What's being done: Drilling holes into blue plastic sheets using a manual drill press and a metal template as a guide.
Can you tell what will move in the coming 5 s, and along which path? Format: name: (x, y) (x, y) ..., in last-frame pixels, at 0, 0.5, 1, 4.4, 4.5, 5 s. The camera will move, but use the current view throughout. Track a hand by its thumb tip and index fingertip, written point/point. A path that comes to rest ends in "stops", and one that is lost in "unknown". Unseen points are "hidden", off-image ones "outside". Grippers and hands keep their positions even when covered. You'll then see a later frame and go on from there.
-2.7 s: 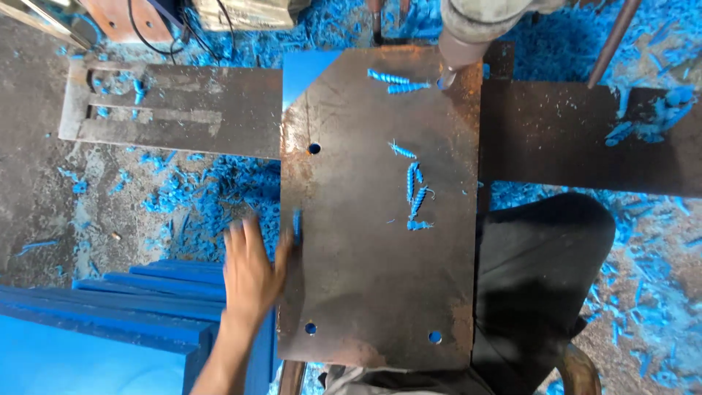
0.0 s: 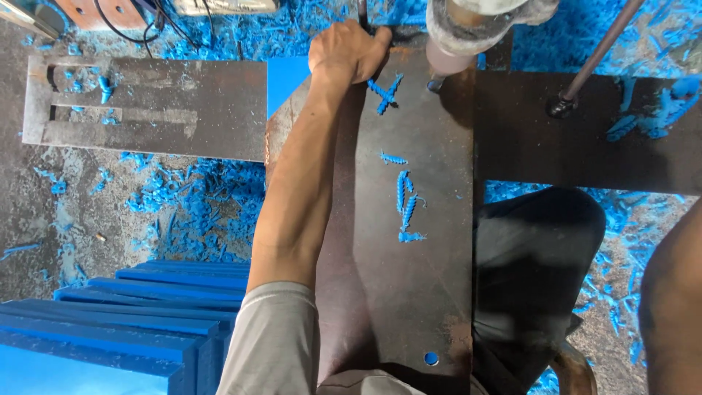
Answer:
rusty metal template plate: (373, 219) (371, 211) (371, 213) (377, 210) (373, 215) (347, 221)
blue plastic sheet: (285, 79) (279, 73) (284, 76) (276, 74) (271, 85) (233, 99)
left hand: (382, 26)/(351, 39) (378, 12)/(344, 34) (373, 13)/(341, 36) (371, 28)/(341, 42) (361, 19)/(332, 38) (281, 40)/(283, 51)

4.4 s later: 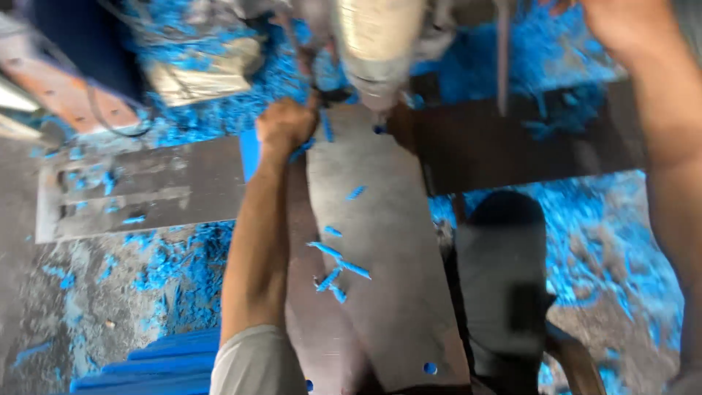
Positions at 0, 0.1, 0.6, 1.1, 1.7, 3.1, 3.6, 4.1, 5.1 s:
rusty metal template plate: (360, 252) (357, 257) (332, 268) (331, 274) (352, 288) (374, 277) (369, 283) (351, 320) (492, 375)
blue plastic sheet: (249, 151) (246, 161) (213, 179) (220, 182) (180, 277) hidden hidden (329, 268) (329, 268)
left hand: (321, 103)/(300, 117) (311, 98)/(292, 115) (248, 126)/(252, 133) (250, 321)/(230, 320) (301, 365)/(316, 351) (221, 226)/(219, 234) (214, 231)/(208, 248) (117, 273)/(151, 287) (143, 359)/(215, 375)
right hand: outside/(585, 21) (609, 39)/(598, 70) (555, 161)/(555, 169) (421, 340)/(422, 299) (440, 271)/(424, 235) (496, 310)/(506, 293) (485, 305)/(486, 291) (557, 321)/(534, 311) outside

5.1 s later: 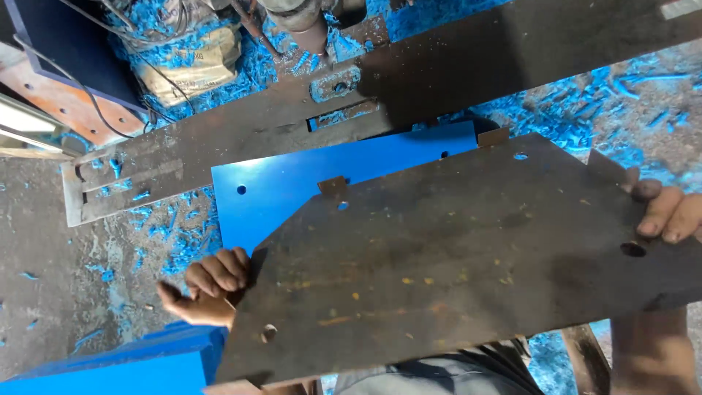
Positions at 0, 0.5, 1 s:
rusty metal template plate: (450, 263) (449, 255) (599, 126)
left hand: (155, 287)/(217, 297) (274, 257)/(282, 256) (409, 135)/(412, 145)

